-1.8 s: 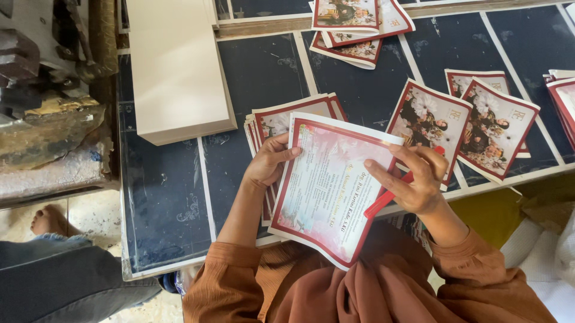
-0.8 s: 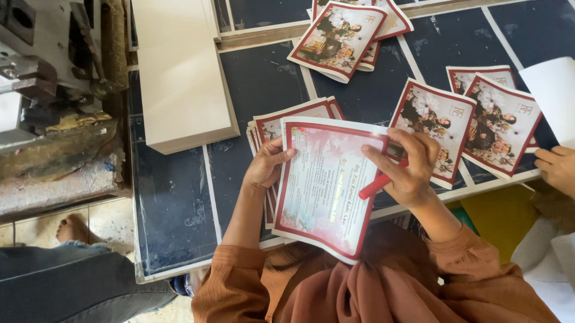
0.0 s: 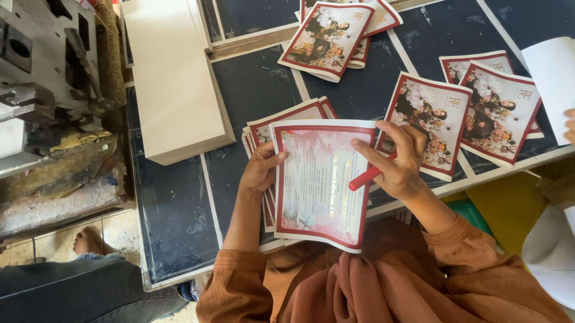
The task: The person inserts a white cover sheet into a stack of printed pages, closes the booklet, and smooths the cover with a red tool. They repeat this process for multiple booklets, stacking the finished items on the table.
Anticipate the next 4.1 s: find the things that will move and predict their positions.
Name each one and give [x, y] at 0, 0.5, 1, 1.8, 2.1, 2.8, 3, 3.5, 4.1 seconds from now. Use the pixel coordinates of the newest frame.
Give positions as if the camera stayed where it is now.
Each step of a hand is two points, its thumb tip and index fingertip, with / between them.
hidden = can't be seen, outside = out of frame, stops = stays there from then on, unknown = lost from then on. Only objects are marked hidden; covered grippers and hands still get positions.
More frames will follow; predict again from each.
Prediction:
red smoothing tool: [374, 171] [378, 163] [371, 155] [311, 172] [315, 175] [451, 151] [466, 146] [378, 167] [357, 178]
red-bordered photo booklet: [322, 184] [301, 196] [310, 109] [306, 143] [312, 145] [341, 141] stops
white cover sheet: [181, 103] [181, 103] [181, 103] [181, 103] [181, 103] [181, 103] [175, 105] [270, 114] [300, 146]
left hand: [287, 155]/[290, 137] [283, 151]/[280, 116] [257, 144]/[274, 135] [291, 180]/[288, 178] [297, 187]/[289, 178] [207, 149]/[194, 141] [166, 129]/[133, 134] [252, 163]/[237, 159] [277, 194]/[270, 175]
right hand: [369, 145]/[353, 143] [358, 165]/[355, 141] [349, 150]/[354, 154] [299, 194]/[308, 193] [305, 194]/[305, 191] [438, 152]/[445, 166] [452, 150]/[451, 148] [357, 166]/[361, 156] [340, 178]/[349, 158]

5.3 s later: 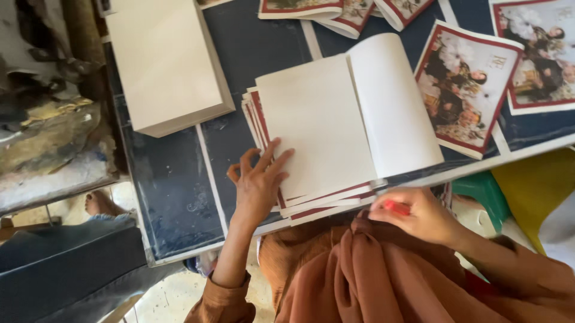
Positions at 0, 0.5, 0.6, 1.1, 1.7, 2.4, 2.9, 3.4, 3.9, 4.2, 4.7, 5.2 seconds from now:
red smoothing tool: [399, 208] [368, 200] [369, 199] [378, 194] [374, 68] [434, 71] [441, 112] [414, 152] [421, 152] [458, 178] [495, 124] [453, 54]
red-bordered photo booklet: [359, 117] [319, 136] [316, 134] [310, 132] [330, 132] [384, 141] [384, 141] [384, 141] [384, 141] [384, 141] [384, 141] hidden
red-bordered photo booklet: [464, 88] [464, 88] [464, 88] [464, 88] [464, 88] [474, 91] [412, 133] [403, 172] [405, 190] [414, 166] [375, 135] [359, 122]
white cover sheet: [314, 128] [271, 121] [269, 114] [268, 113] hidden hidden hidden hidden hidden hidden hidden hidden
left hand: [284, 175]/[290, 155] [298, 183]/[270, 140] [298, 184]/[269, 144] [297, 190]/[272, 144] [292, 187]/[286, 147] [295, 190]/[299, 164] [369, 150]/[368, 141] [368, 166]/[370, 162] [392, 190]/[378, 176] [402, 195]/[386, 179] [313, 155]/[314, 151] [230, 108]/[208, 94]
right hand: [373, 208]/[372, 199] [338, 212]/[330, 190] [340, 212]/[331, 191] [347, 212]/[341, 179] [355, 62]/[345, 56] [416, 74]/[427, 74] [406, 136]/[403, 133] [378, 170]/[378, 169] [388, 169]/[385, 166] [394, 186]/[403, 190] [432, 133]/[433, 128] [424, 64]/[439, 64]

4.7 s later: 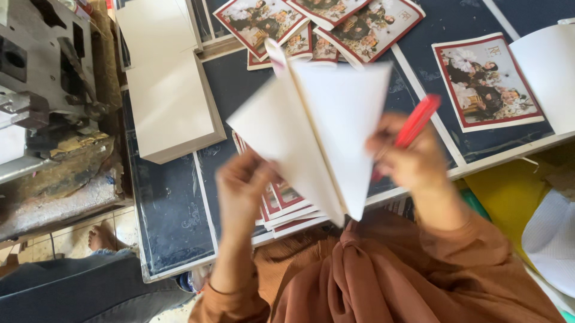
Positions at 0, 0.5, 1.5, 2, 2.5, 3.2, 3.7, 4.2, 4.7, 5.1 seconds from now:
red smoothing tool: [411, 130] [405, 86] [336, 149] [345, 166] [347, 172] [399, 208] [351, 205] [368, 189] [320, 63] [309, 86]
red-bordered photo booklet: [314, 139] [304, 131] [304, 131] [304, 131] [304, 131] [319, 140] [274, 146] [280, 151] [289, 148] [292, 134]
red-bordered photo booklet: [287, 45] [287, 45] [287, 45] hidden hidden hidden hidden hidden [279, 49] [267, 62]
white cover sheet: [171, 104] [171, 104] [214, 94] [271, 138] [279, 152] [296, 154] hidden hidden hidden hidden
left hand: [275, 161]/[277, 159] [221, 137]/[202, 126] [202, 161]/[207, 164] [256, 196]/[245, 173] [265, 204]/[255, 179] [280, 204]/[274, 180] [283, 209]/[254, 170] [283, 213]/[266, 159] [283, 211]/[262, 152] [259, 177]/[257, 156]
right hand: [368, 140]/[370, 137] [382, 95]/[396, 95] [304, 156]/[300, 148] [324, 165]/[330, 150] [327, 171]/[329, 157] [366, 208]/[383, 209] [326, 222]/[310, 198] [344, 190]/[334, 183] [303, 65]/[301, 52] [296, 96]/[292, 89]

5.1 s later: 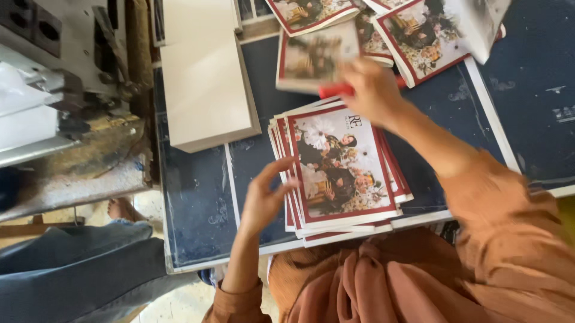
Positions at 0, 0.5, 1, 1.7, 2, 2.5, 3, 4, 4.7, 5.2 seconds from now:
red smoothing tool: [359, 86] [368, 190] [466, 152] [554, 170] [433, 178] [393, 188] [398, 189] [399, 236] [388, 228] [397, 223]
red-bordered photo booklet: [319, 56] [333, 156] [363, 155] [372, 149] [372, 149] [372, 149] [372, 149] [346, 166] [331, 167] [336, 163]
white cover sheet: [207, 90] [207, 90] [207, 90] [195, 84] [261, 97] [319, 144] [322, 147] [308, 167] [294, 173] hidden
left hand: [295, 184]/[295, 160] [322, 197]/[329, 197] [297, 204]/[293, 201] [188, 118]/[154, 109] [250, 154]/[228, 146] [296, 201]/[290, 178] [301, 202]/[295, 177] [302, 206]/[287, 167] [307, 206]/[288, 163] [309, 211]/[289, 165]
right hand: [343, 95]/[340, 88] [338, 207]/[337, 202] [440, 157]/[438, 150] [542, 149]/[524, 150] [407, 175]/[413, 147] [371, 187]/[379, 169] [370, 184]/[380, 171] [377, 241]/[370, 215] [368, 223]/[368, 193] [372, 221]/[367, 196]

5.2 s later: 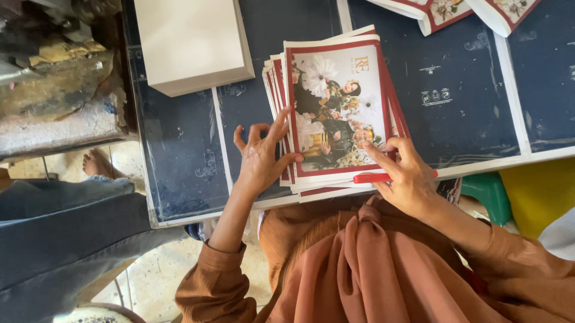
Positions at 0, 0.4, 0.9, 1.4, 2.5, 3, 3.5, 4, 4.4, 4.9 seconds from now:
red smoothing tool: [395, 177] [410, 163] outside [378, 143] [547, 116] [531, 149] [391, 164] [396, 167] [532, 144] [574, 134]
red-bordered photo booklet: hidden outside outside [343, 70] [341, 96] [356, 109] [412, 102] [419, 103] [396, 101] [420, 93]
loose bunch of photo booklets: [472, 13] [472, 13] [472, 13] [472, 13] [558, 43] [548, 58] stops
white cover sheet: [189, 34] [189, 34] [189, 34] [189, 34] [189, 34] [189, 34] [189, 34] [189, 34] [189, 34] [185, 16]
left hand: [304, 163]/[285, 111] [304, 162]/[296, 119] [299, 155]/[301, 124] [292, 119]/[293, 100] [295, 143]/[283, 117] [301, 154]/[287, 123] [341, 167]/[329, 129] [347, 173]/[333, 129] [290, 170]/[277, 142] [186, 57]/[130, 47]
right hand: [369, 176]/[367, 148] [384, 159]/[372, 149] outside [356, 146]/[350, 128] [534, 81]/[547, 69] [512, 151]/[529, 129] [362, 195]/[358, 179] [371, 172]/[366, 166] [495, 139]/[497, 134] [536, 124]/[534, 125]

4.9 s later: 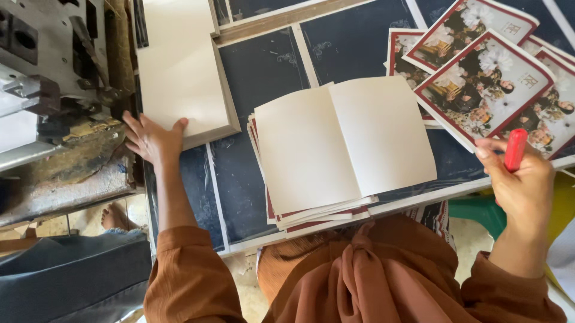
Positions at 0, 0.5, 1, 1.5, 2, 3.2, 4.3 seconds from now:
red smoothing tool: [515, 153] [370, 173] [366, 174] [384, 177] [383, 23] [377, 215] [369, 72]
red-bordered photo booklet: [343, 144] [343, 144] [343, 144] [343, 144] [343, 144] [322, 139] [319, 158]
red-bordered photo booklet: hidden hidden [399, 67] [399, 67] [337, 2] hidden [348, 24]
white cover sheet: [182, 88] [284, 109] [302, 134] [303, 144] [304, 146] [284, 172] hidden
left hand: [184, 119]/[139, 116] [254, 179]/[223, 164] [283, 197]/[273, 171] [284, 199]/[275, 173] [280, 196]/[275, 173] [278, 157]/[276, 131] [309, 200]/[299, 159]
right hand: [481, 147]/[481, 148] [351, 175]/[353, 159] [350, 174]/[356, 157] [361, 170]/[369, 150] [378, 32]/[375, 22] [357, 210]/[351, 190] [347, 76]/[366, 51]

